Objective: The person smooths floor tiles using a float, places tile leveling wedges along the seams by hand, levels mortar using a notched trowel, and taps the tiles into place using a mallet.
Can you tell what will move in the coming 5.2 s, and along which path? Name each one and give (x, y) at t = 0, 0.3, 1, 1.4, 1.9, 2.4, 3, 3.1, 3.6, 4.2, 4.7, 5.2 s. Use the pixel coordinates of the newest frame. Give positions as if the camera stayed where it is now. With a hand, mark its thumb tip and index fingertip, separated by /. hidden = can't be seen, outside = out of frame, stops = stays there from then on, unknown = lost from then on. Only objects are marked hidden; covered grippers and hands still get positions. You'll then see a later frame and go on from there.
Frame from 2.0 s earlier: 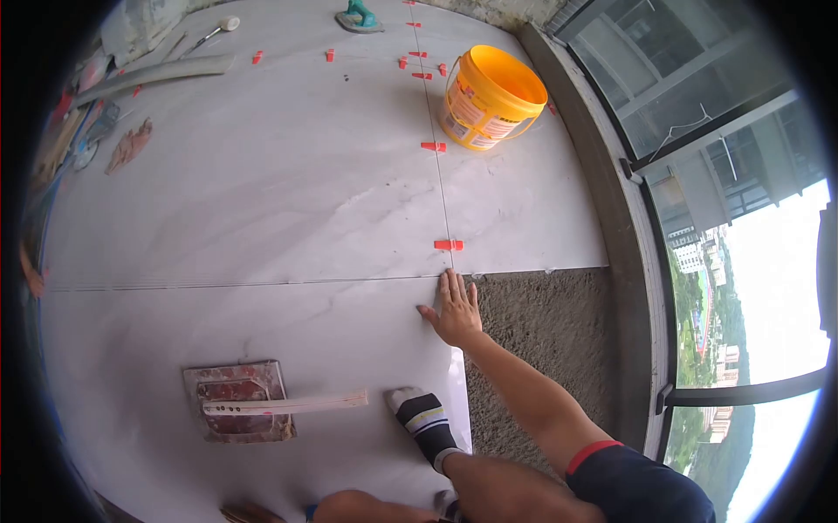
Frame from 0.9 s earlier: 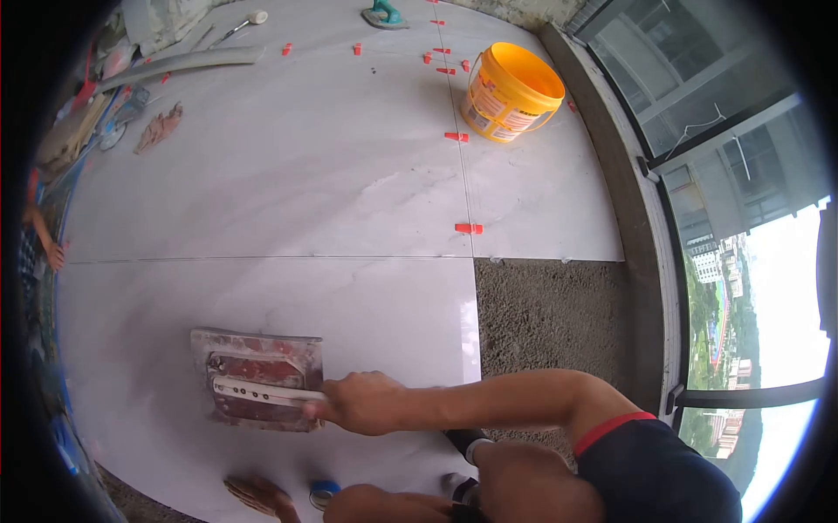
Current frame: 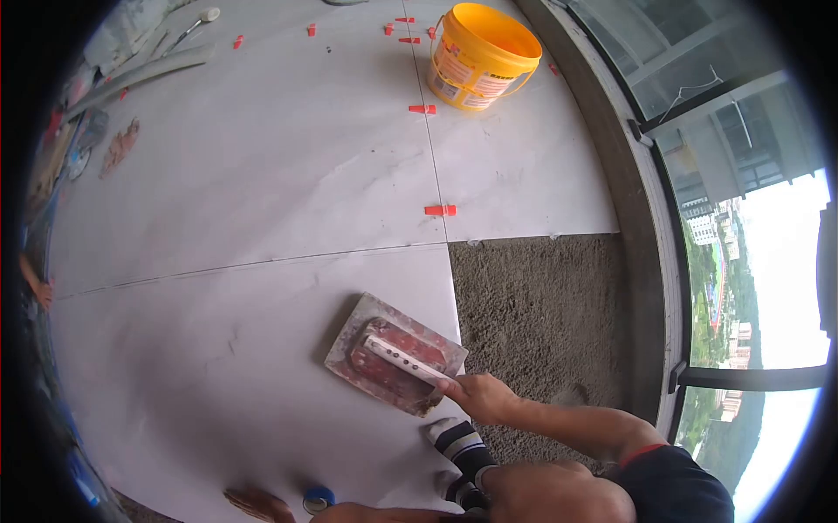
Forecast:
red tile float with white handle: (395, 356) (406, 390) (317, 400) (344, 391) (344, 367) (247, 392) (245, 394) (233, 425) (266, 372) (264, 354) (185, 466) (225, 370)
left hand: (250, 486)/(227, 492) (247, 487)/(226, 492) (245, 486)/(225, 490) (245, 489)/(226, 493) (247, 488)/(226, 493) (247, 496)/(234, 512) outside outside outside (302, 522)/outside (270, 512)/(254, 522) (272, 516)/(253, 521)
right hand: (443, 387)/(463, 400) (457, 411)/(471, 404) (355, 428)/(387, 425) (366, 415)/(394, 415) (351, 392)/(387, 382) (240, 452)/(270, 433) (236, 454)/(257, 426) (221, 490)/(237, 463) (259, 428)/(289, 409) (256, 408)/(283, 379) outside/(196, 505) (206, 423)/(230, 393)

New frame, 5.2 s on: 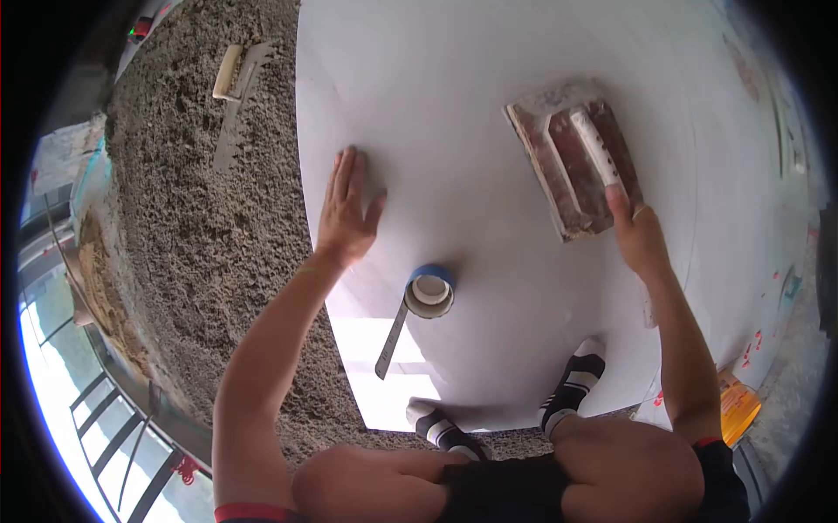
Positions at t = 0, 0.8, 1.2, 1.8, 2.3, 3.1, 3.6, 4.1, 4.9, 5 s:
red tile float with white handle: (576, 163) (582, 192) (574, 193) (575, 212) (568, 174) (461, 97) (452, 109) (437, 83) stops
blue tape roll: (429, 290) (409, 336) (374, 396) (376, 398) (376, 398) hidden hidden hidden hidden hidden
left hand: (376, 197)/(357, 156) (392, 351)/(387, 339) (377, 409)/(384, 410) (394, 412)/(395, 415) (473, 369)/(432, 358) (596, 114)/(575, 49) (571, 120)/(565, 56) (636, 176)/(657, 140) (678, 94)/(687, 78) (680, 95)/(689, 80)
right hand: (610, 187)/(624, 230) (609, 267)/(611, 283) (606, 265)/(612, 283) (607, 264)/(615, 284) (587, 258)/(591, 256) (687, 193)/(708, 182) (735, 314)/(746, 322) (726, 350)/(728, 353) (714, 249)/(737, 239) (723, 260)/(741, 254)

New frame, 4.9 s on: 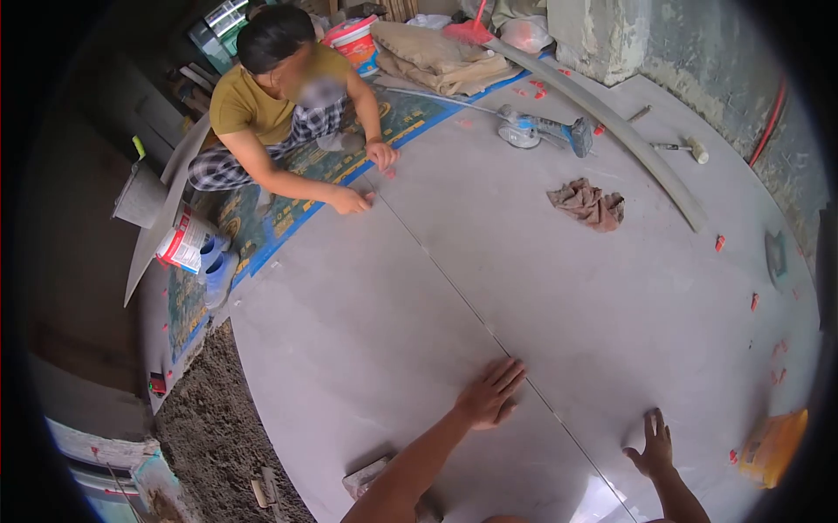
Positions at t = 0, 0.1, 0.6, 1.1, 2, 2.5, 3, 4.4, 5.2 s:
red tile float with white handle: (373, 479) (373, 479) (373, 479) (374, 479) (364, 439) (339, 444) (318, 427) (301, 389) (292, 338)
yellow plastic bucket: (773, 447) (773, 447) (773, 447) (775, 443) (689, 320) (674, 314) stops
red tile leveling wedge: hidden hidden hidden hidden hidden hidden hidden (441, 244) (429, 209)
left hand: (514, 403)/(519, 369) (515, 403)/(522, 369) (511, 402)/(508, 371) (394, 510)/(360, 502) (368, 487)/(339, 464) (338, 487)/(314, 464) (318, 465)/(303, 447) (273, 409)/(268, 398) (380, 256)/(379, 237)
right hand: (628, 455)/(659, 413) (646, 449)/(673, 413) unknown

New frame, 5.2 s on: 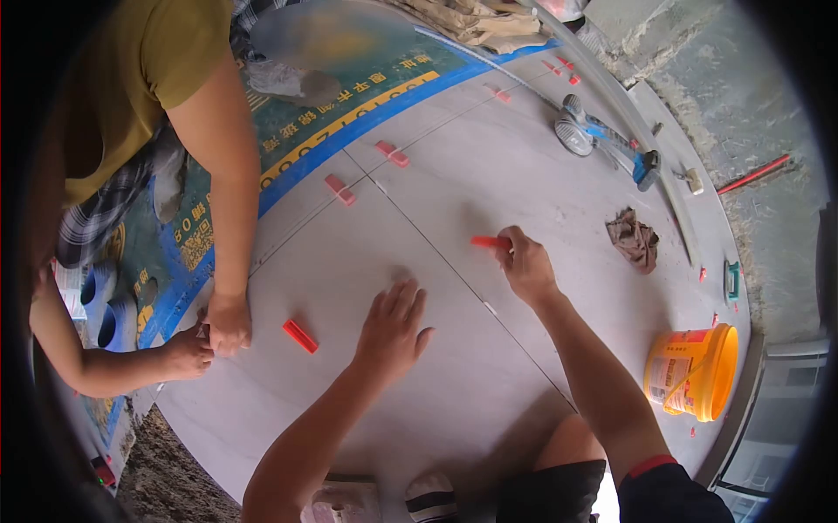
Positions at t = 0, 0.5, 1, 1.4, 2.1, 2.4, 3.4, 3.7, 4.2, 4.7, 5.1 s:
red tile float with white handle: (343, 503) (343, 503) (343, 503) (343, 503) (343, 503) (343, 503) (327, 410) (348, 395) (368, 393) (399, 382) (417, 367)
red tile leveling wedge: (490, 242) (390, 188) (373, 197) (371, 196) (379, 190) stops
left hand: (427, 328)/(417, 294) (438, 274)/(432, 240) (439, 270)/(431, 240) (445, 265)/(437, 239) (364, 253)/(339, 222) (333, 272)/(301, 236) (333, 446)/(336, 444) (208, 376)/(171, 365) (218, 443)/(189, 435) (309, 319)/(290, 280) (318, 269)/(304, 229)
right hand: (497, 249)/(496, 240) (402, 188)/(402, 178) (378, 185)/(388, 178) (377, 187)/(382, 175) (381, 215)/(378, 190) (431, 378)/(428, 353) (394, 452)/(396, 460) (437, 433)/(449, 446) (461, 432)/(472, 445) (456, 434)/(471, 446) (469, 434)/(476, 415)

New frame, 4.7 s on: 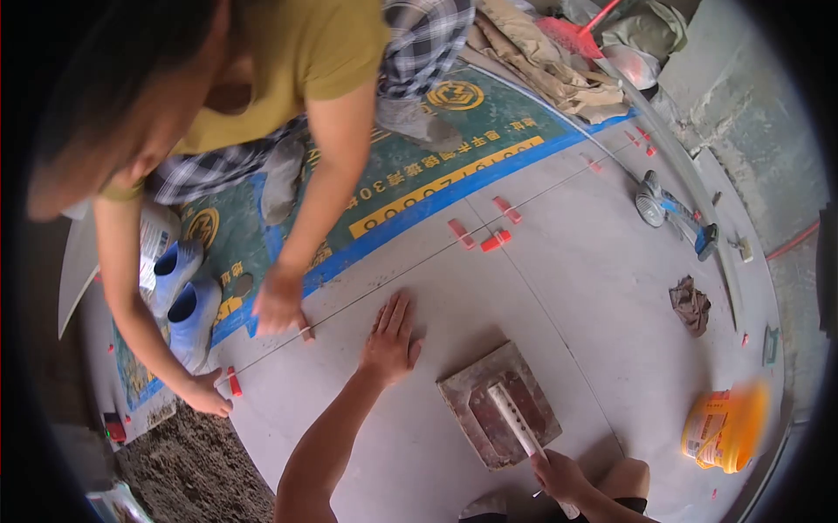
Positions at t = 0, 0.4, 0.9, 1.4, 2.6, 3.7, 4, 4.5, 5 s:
red tile float with white handle: (500, 405) (514, 396) (513, 358) (515, 333) (521, 365) (520, 427) (521, 439) (489, 413) (481, 429)
left hand: (419, 343)/(410, 306) (436, 301)/(429, 263) (429, 299)/(432, 263) unknown
right hand: (532, 458)/(539, 471) (544, 457)/(549, 444) (551, 417)/(553, 415) (542, 388)/(547, 406) (538, 416)/(546, 434) (533, 471)/(536, 484) (533, 479)/(535, 493) (519, 450)/(530, 455) (514, 452)/(527, 458)

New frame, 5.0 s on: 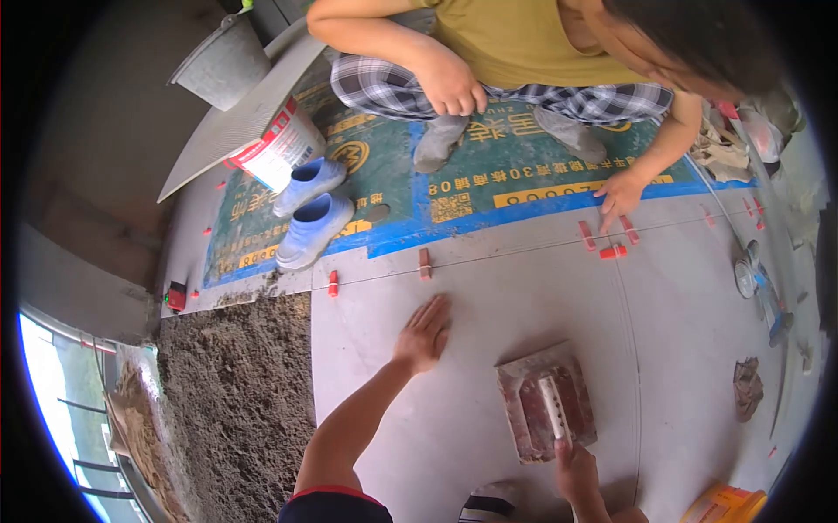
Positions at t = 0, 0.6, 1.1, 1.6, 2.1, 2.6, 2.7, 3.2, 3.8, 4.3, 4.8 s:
red tile float with white handle: (546, 403) (549, 404) (600, 438) hidden hidden hidden hidden hidden hidden hidden hidden
left hand: (448, 330)/(445, 299) (390, 324)/(379, 300) (573, 517)/(597, 504) outside outside outside outside outside outside outside outside
right hand: (558, 442)/(563, 457) (553, 469)/(562, 474) outside unknown

